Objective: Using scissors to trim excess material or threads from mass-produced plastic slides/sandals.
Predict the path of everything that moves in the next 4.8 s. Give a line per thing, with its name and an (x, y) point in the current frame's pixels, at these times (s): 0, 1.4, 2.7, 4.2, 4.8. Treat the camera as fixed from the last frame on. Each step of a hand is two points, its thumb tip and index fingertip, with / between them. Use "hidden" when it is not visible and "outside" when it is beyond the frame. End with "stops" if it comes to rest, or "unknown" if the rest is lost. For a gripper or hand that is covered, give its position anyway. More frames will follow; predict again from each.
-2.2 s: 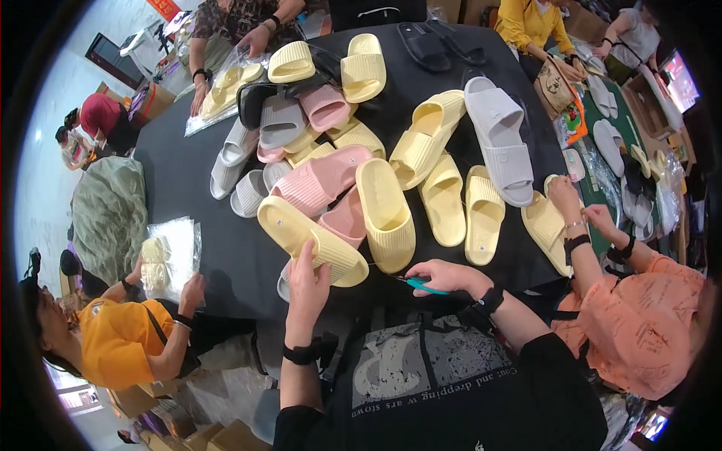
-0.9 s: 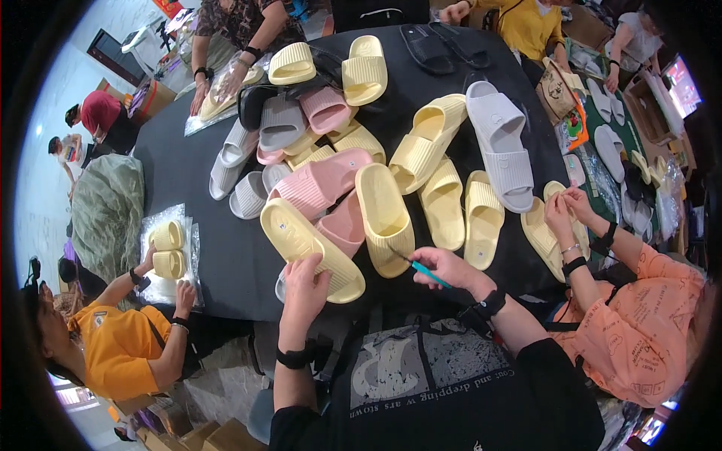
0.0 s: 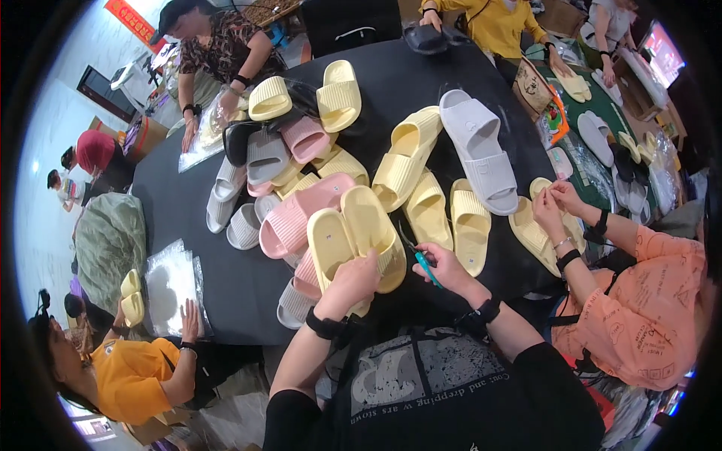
teal-handled scissors: (421, 260) (419, 260) (503, 195) (439, 242) (458, 219)
yellow slide sandal: (335, 255) (326, 252) (421, 206) (398, 264) (412, 245)
yellow slide sandal: (373, 235) (376, 279) (408, 299) (366, 295) (374, 291)
left hand: (375, 272)/(372, 255) (359, 280)/(344, 267) (406, 285)/(405, 259) (339, 317)/(332, 308) (346, 323)/(351, 320)
right hand: (414, 269)/(415, 252) (424, 267)/(425, 243) (489, 200)/(500, 177) (428, 247)/(433, 229) (445, 231)/(448, 212)

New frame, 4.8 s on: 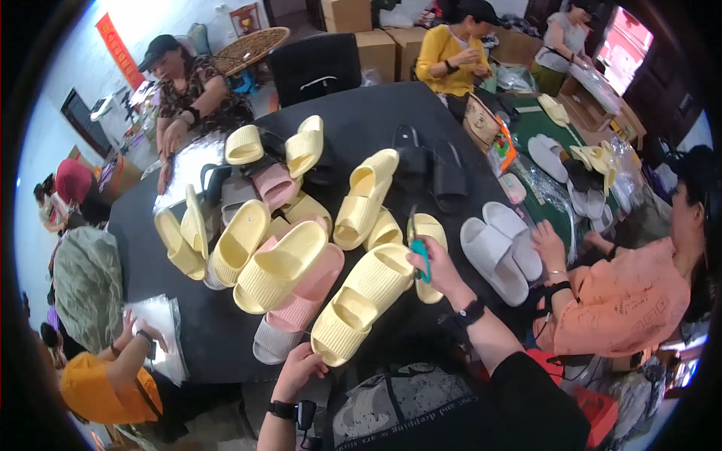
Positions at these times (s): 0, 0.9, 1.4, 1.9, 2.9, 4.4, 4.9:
teal-handled scissors: (419, 248) (444, 270) (395, 291) (405, 288) (403, 304) (327, 263) (391, 208)
yellow slide sandal: (378, 277) (417, 185) (417, 185) (417, 185) (417, 185) (417, 185) hidden
yellow slide sandal: (345, 322) (410, 215) (410, 215) (410, 215) (410, 215) (410, 215) hidden
yellow slide sandal: (282, 266) (282, 266) (282, 266) (310, 242) (367, 174) stops
yellow slide sandal: (195, 221) (195, 221) (195, 221) (195, 221) (195, 221) (211, 267) (211, 284)
yellow slide sandal: (178, 245) (178, 245) (178, 245) (178, 245) (178, 245) (198, 291) (201, 306)
pink slide sandal: (308, 290) (308, 290) (308, 290) (308, 290) (308, 290) (313, 276) (400, 220)
pink slide sandal: (303, 231) (303, 231) (303, 231) (303, 231) (303, 231) (303, 231) (349, 235)
left hand: (321, 354)/(325, 352) (303, 294)/(305, 287) (245, 308)/(241, 301) (281, 294)/(279, 278) (234, 253)/(234, 248) (235, 296)/(240, 295) (211, 312)/(218, 310)
right hand: (407, 260)/(408, 244) (433, 270)/(438, 256) (382, 292)/(385, 277) (398, 296)/(395, 278) (391, 310)/(395, 291) (326, 264)/(322, 250) (388, 208)/(390, 195)

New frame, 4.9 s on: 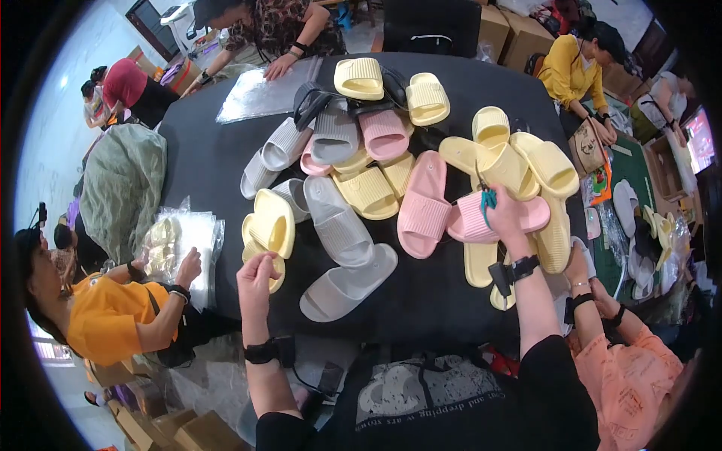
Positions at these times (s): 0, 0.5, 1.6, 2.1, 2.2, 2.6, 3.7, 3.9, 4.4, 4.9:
teal-handled scissors: (487, 200) (404, 223) (478, 251) (449, 306) (446, 307) (442, 304) (451, 294) (451, 285) (456, 279) (448, 275)
yellow slide sandal: (273, 223) (290, 247) (390, 227) (392, 239) stops
yellow slide sandal: (259, 250) (274, 299) (397, 276) (385, 282) stops
pink slide sandal: (496, 216) (521, 230) stops
pink slide sandal: (424, 205) (459, 197) stops
left hand: (268, 257)/(276, 256) (249, 276)/(262, 275) (417, 252)/(423, 253) (409, 285)/(412, 283) (410, 287)/(412, 286) (410, 285)/(412, 286) (415, 291)/(417, 294) (405, 308)/(408, 312) (306, 335)/(309, 337) (317, 336)/(317, 332)
right hand: (486, 198)/(491, 186) (397, 230)/(403, 204) (464, 252)/(475, 231) (444, 320)/(444, 297) (441, 319)/(440, 298) (435, 314)/(431, 298) (441, 300)/(441, 289) (443, 293)/(445, 281) (449, 285)/(450, 272) (439, 279)/(440, 264)

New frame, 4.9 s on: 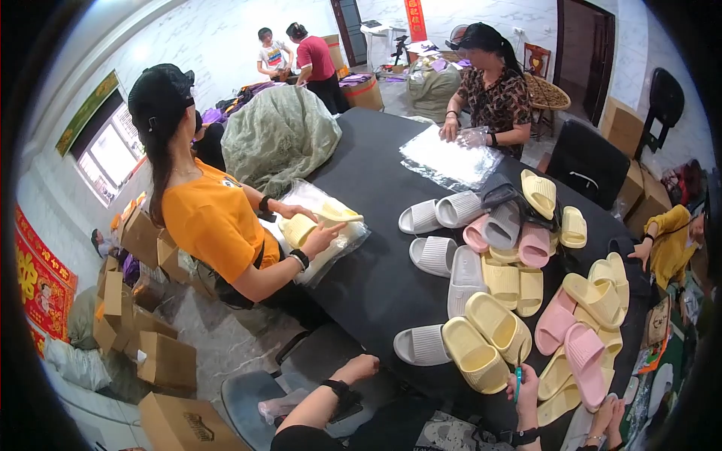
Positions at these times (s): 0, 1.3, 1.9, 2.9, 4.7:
teal-handled scissors: (518, 377) (517, 387) (510, 398) (519, 386) (595, 389)
yellow slide sandal: (498, 327) (498, 327) (490, 316) (490, 328) (559, 343)
yellow slide sandal: (475, 355) (475, 355) (499, 358) (486, 369) (478, 331)
left hand: (375, 369)/(376, 366) (495, 360)/(495, 347) (500, 345)/(505, 333) (493, 368)/(499, 354) (464, 364)/(465, 362)
right hand: (511, 377)/(516, 366) (511, 387)/(517, 381) (502, 401)/(519, 386) (514, 388)/(529, 376) (593, 384)/(604, 374)

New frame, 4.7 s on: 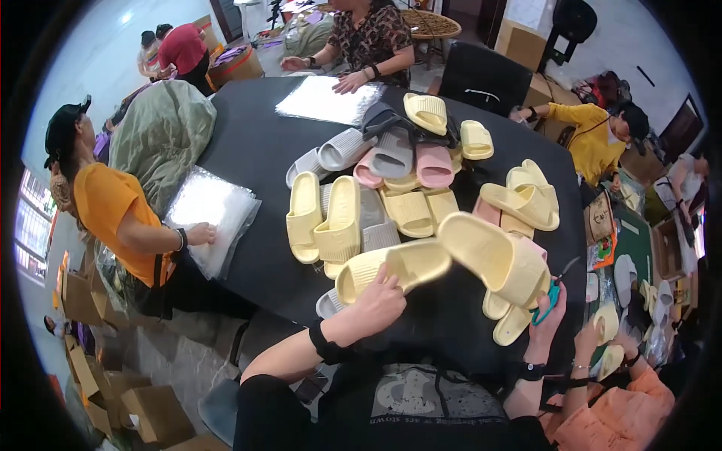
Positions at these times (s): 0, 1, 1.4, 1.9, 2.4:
teal-handled scissors: (552, 295) (495, 296) (498, 294) (496, 298) (502, 283)
yellow slide sandal: (493, 257) (436, 293) (436, 292) (439, 294) (455, 281)
yellow slide sandal: (394, 268) (381, 281) (381, 282) (387, 286) (395, 278)
left hand: (393, 307)/(394, 304) (345, 266)/(350, 263) (344, 268)/(352, 265) (349, 273)/(356, 271) (350, 273)/(359, 270)
right hand: (547, 291)/(556, 278) (485, 297)/(489, 283) (490, 298)/(495, 284) (488, 300)/(494, 286) (493, 282)/(504, 269)

